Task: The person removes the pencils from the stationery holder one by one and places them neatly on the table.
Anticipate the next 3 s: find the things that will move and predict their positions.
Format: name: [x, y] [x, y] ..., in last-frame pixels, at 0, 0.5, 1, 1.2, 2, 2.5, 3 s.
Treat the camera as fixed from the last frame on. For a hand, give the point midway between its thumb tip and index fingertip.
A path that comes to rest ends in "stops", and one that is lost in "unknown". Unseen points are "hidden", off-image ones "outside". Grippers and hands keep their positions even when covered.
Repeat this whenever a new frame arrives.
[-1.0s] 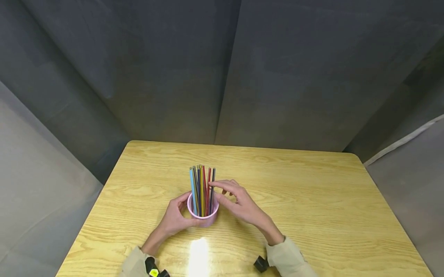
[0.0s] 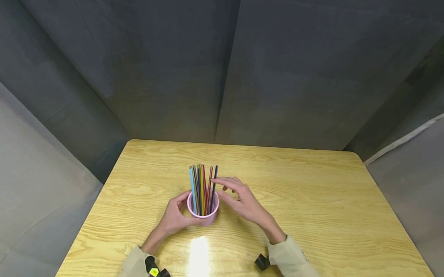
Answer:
dark blue pencil: [213, 192] [215, 192] [216, 191] [219, 189] [227, 182] [232, 182] [233, 183]
right hand: [221, 185] [223, 184] [226, 181] [228, 179] [240, 171] [239, 173] [239, 174]

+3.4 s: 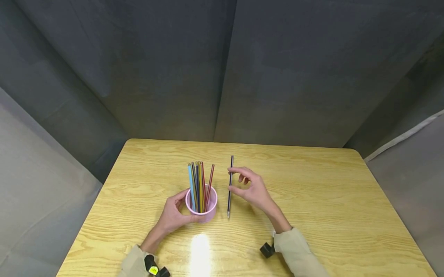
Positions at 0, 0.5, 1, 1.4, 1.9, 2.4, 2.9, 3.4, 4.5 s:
dark blue pencil: [230, 187] [227, 193] [225, 198] [225, 200] stops
right hand: [234, 178] [232, 184] [230, 189] [230, 191] [229, 192] [229, 193] [228, 194] [229, 185] [220, 187]

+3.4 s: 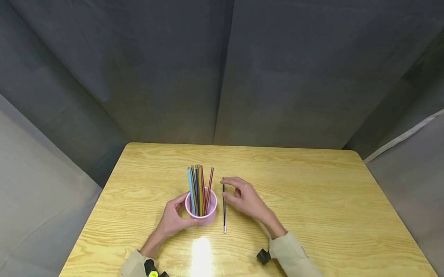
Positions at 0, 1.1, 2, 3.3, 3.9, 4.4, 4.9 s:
red pencil: [209, 193] [209, 193] [209, 192] [212, 192] [220, 184] [222, 182] [227, 183]
right hand: [229, 187] [219, 189] [221, 186] [224, 184] [228, 179] [231, 178] [234, 176]

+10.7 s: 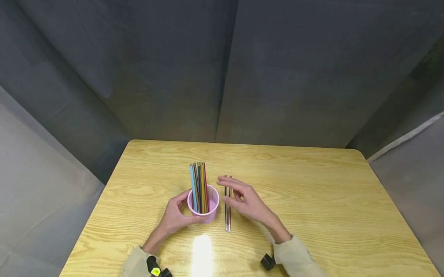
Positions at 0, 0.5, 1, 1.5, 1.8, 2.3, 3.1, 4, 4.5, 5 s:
red pencil: [206, 189] [206, 189] [206, 189] [205, 189] [206, 190] [208, 190] [212, 188] [218, 182] [222, 179] [227, 177]
right hand: [227, 189] [219, 187] [214, 188] [212, 188] [212, 188] [214, 187] [217, 184] [226, 175] [229, 173] [233, 171]

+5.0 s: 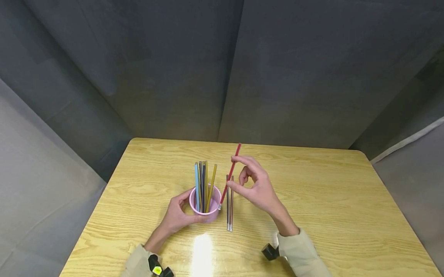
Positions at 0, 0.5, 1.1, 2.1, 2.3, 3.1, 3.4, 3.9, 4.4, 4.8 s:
red pencil: [230, 176] [236, 179] [243, 184] [245, 194] [243, 196] [239, 202] [238, 202] [234, 203] stops
right hand: [236, 171] [240, 173] [248, 177] [249, 185] [247, 188] [242, 191] [242, 192] [242, 191] [238, 188] [233, 188]

